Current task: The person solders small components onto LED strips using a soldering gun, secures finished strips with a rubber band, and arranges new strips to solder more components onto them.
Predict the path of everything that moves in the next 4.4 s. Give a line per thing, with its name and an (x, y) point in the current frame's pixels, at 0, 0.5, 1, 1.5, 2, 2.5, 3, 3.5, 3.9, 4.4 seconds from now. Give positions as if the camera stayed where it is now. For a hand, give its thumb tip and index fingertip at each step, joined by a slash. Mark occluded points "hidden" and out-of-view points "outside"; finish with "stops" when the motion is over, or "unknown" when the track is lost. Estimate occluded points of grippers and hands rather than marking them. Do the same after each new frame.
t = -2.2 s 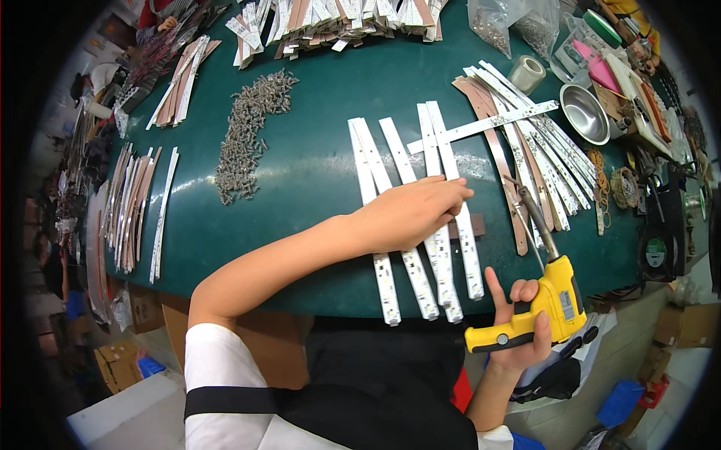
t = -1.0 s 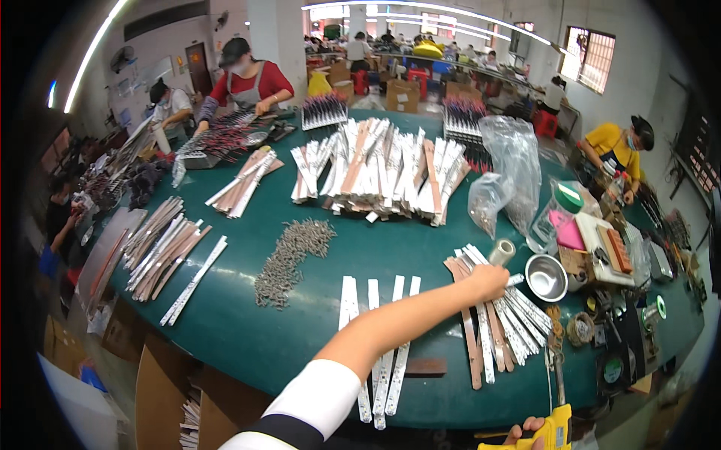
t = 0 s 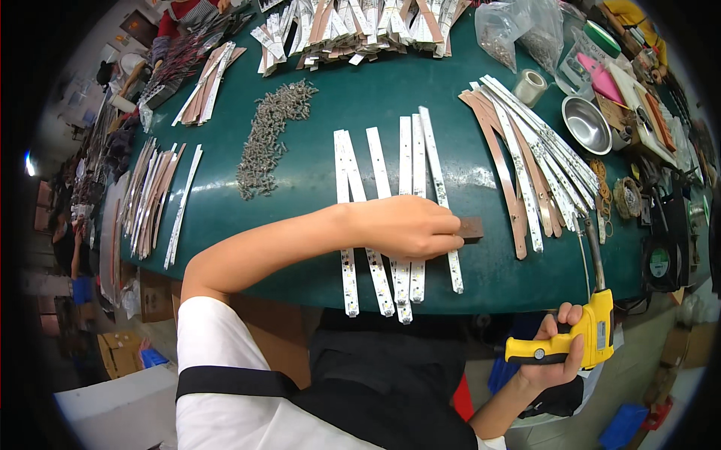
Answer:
yellow soldering gun: (593, 327) (574, 313) (548, 299) (529, 300) (484, 282) (451, 271) (432, 275) (429, 275) (424, 273) (423, 271)
white LED strip: (383, 189) (383, 189) (392, 220) (384, 202) stops
left hand: (438, 248)/(460, 242) (431, 202)/(441, 183) (382, 207)/(383, 179) (340, 171)/(355, 160) (306, 183)/(320, 193) (326, 189)/(330, 184) (336, 207)/(337, 199) stops
right hand: (579, 338)/(583, 312) (559, 331)/(563, 288) (528, 325)/(536, 266) (508, 329)/(515, 264) (461, 316)/(464, 256) (423, 305)/(422, 257) (402, 301)/(411, 262) (397, 302)/(408, 262) (393, 301)/(403, 262) (392, 300)/(403, 258)

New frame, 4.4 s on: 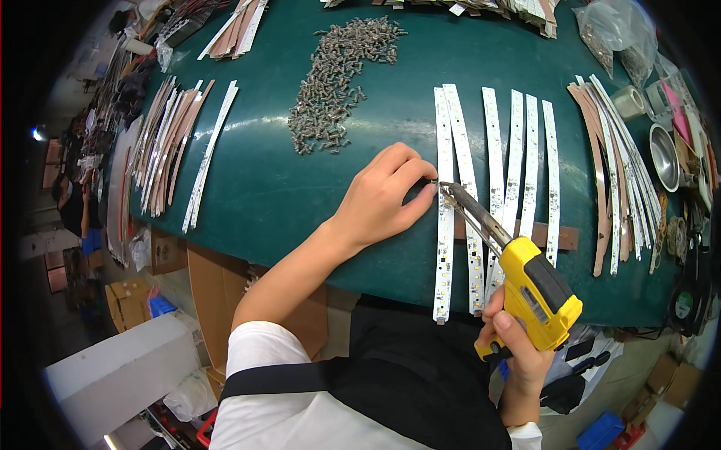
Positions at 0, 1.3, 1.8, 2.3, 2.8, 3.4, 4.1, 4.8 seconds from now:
yellow soldering gun: (534, 289) (642, 297) (613, 307) (585, 306) (583, 304) (576, 298) (566, 292) (568, 290)
white LED strip: (446, 207) (446, 207) (446, 207) (446, 207) (433, 226) (426, 229) stops
left hand: (427, 185)/(430, 175) (375, 89)/(369, 84) (377, 90)/(377, 82) (449, 179)/(454, 174) (451, 179)/(458, 174) stops
right hand: (497, 316)/(511, 267) (611, 317)/(625, 284) (583, 319)/(600, 279) (558, 328)/(571, 277) (554, 326)/(565, 276) unknown

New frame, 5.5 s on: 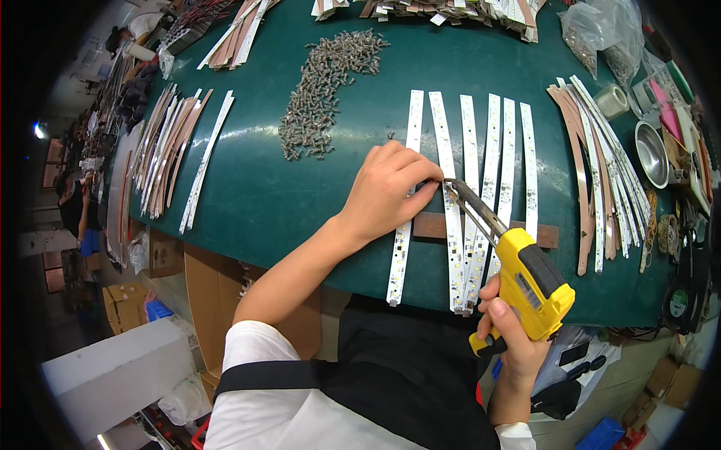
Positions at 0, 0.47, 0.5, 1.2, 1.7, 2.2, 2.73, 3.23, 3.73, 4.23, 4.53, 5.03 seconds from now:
yellow soldering gun: (527, 280) (528, 278) (528, 278) (531, 279) (528, 278) (550, 287) (583, 298) (584, 299) (585, 306) (579, 303) (574, 301) (562, 296)
white LED strip: (452, 202) (452, 202) (452, 202) (452, 202) (452, 202) (452, 202) (455, 199) (416, 185) (427, 127) stops
small gray component: (391, 135) (391, 135) (391, 135) (391, 135) (391, 135) (391, 135) (391, 134) (391, 134) (390, 133) (467, 178) (468, 181) hidden
left hand: (429, 185)/(435, 178) (429, 186)/(433, 179) (429, 185)/(433, 179) (431, 185)/(433, 177) (430, 186)/(432, 179) (429, 185)/(432, 175) (444, 280)/(464, 241) (404, 263)/(420, 227) (385, 135)/(387, 125) (457, 180)/(460, 175) (458, 183)/(461, 179) (457, 186)/(462, 182)
right hand: (493, 303)/(510, 258) (494, 301)/(501, 265) (494, 301)/(501, 265) (498, 299)/(507, 257) (491, 304)/(503, 265) (514, 308)/(526, 264) (550, 316)/(568, 270) (550, 318)/(571, 270) (550, 324)/(573, 276) (543, 323)/(563, 276) (539, 321)/(559, 273) (525, 315)/(545, 269)

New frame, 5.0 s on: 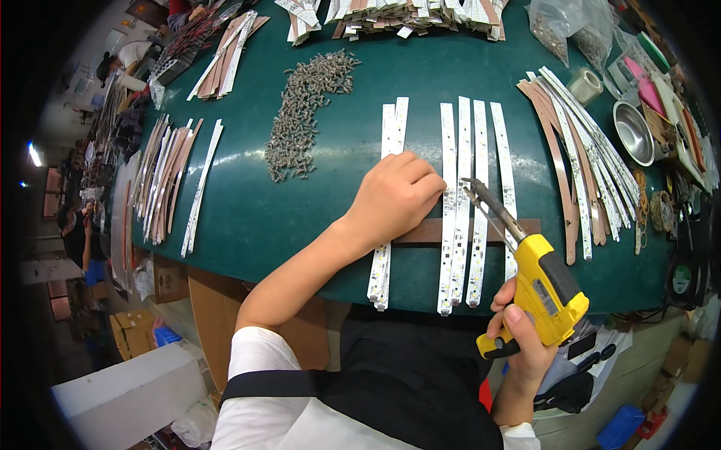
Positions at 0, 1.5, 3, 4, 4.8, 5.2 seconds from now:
yellow soldering gun: (545, 286) (574, 296) (573, 297) (554, 291) (552, 288) (540, 271)
white LED strip: (448, 206) (444, 209) (412, 132) stops
left hand: (433, 192)/(437, 187) (428, 277)/(437, 227) (340, 105)/(338, 102) (448, 180)/(452, 174) (449, 181)/(452, 176) (444, 181)/(449, 171)
right hand: (508, 308)/(526, 262) (543, 313)/(558, 267) (542, 314)/(560, 268) (520, 313)/(538, 266) (515, 309)/(534, 264) (506, 291)/(518, 251)

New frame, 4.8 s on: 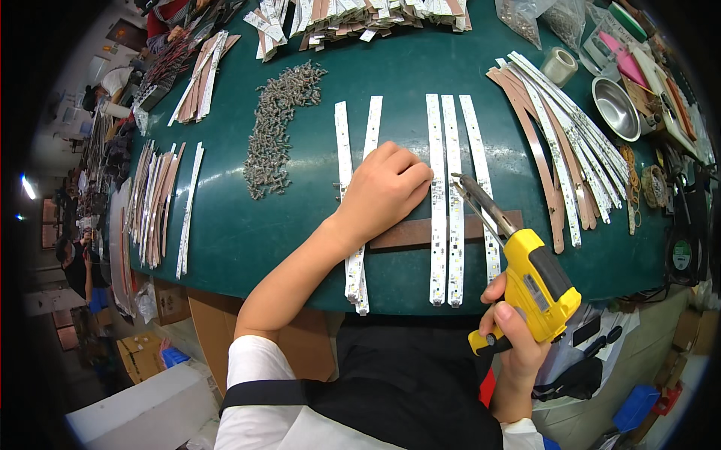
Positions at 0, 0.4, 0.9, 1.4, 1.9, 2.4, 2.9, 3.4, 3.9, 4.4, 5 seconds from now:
yellow soldering gun: (536, 281) (523, 265) (520, 265) (520, 263) (558, 279) (578, 285) (570, 279) (573, 286) (565, 291) (568, 293) (542, 281)
white LED strip: (438, 199) (438, 199) (438, 199) (438, 199) (438, 199) (403, 196) (366, 195) stops
left hand: (424, 181)/(426, 175) (418, 181)/(422, 170) (420, 181)/(422, 172) (419, 181)/(422, 172) (419, 184)/(422, 172) (403, 266)/(402, 216) (360, 242)/(361, 209) (290, 134)/(285, 132) (408, 156)/(408, 155) (397, 129)/(401, 119) (348, 192)/(351, 181)
right hand: (497, 306)/(516, 257) (487, 288)/(498, 246) (484, 285)/(498, 247) (488, 287)/(497, 246) (524, 303)/(542, 252) (545, 303)/(563, 256) (539, 299)/(552, 254) (540, 305)/(556, 258) (533, 310)/(548, 261) (534, 312)/(552, 263) (507, 308)/(523, 255)

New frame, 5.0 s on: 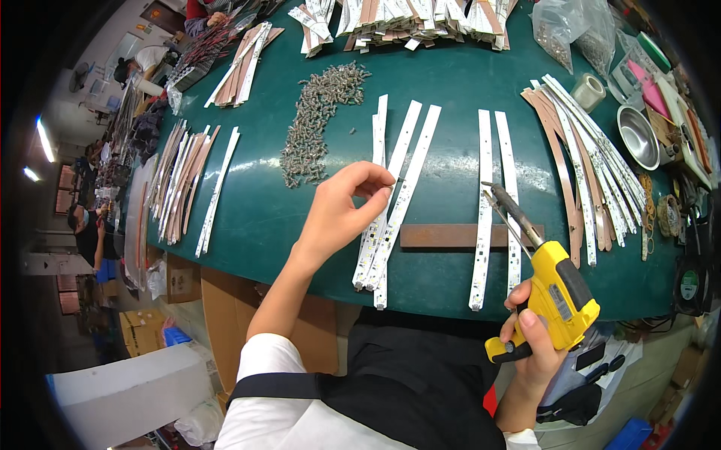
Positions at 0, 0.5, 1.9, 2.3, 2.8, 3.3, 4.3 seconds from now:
yellow soldering gun: (559, 291) (573, 292) (522, 275) (550, 281) (573, 292) (568, 292) (560, 286)
white LED strip: (403, 198) (403, 197) (447, 217) stops
small gray component: (398, 180) hidden (440, 192) (439, 192) hidden hidden hidden
left hand: (387, 190)/(390, 180) (382, 263)/(366, 256) (432, 195)/(433, 189) (432, 195)/(432, 187) (457, 183)/(470, 173) (467, 184)/(469, 175) (468, 190)/(476, 185)
right hand: (525, 314)/(543, 266) (541, 313)/(560, 265) (492, 299)/(502, 260) (515, 304)/(527, 261) (541, 312)/(559, 267) (536, 310)/(554, 267) (527, 305)/(544, 263)

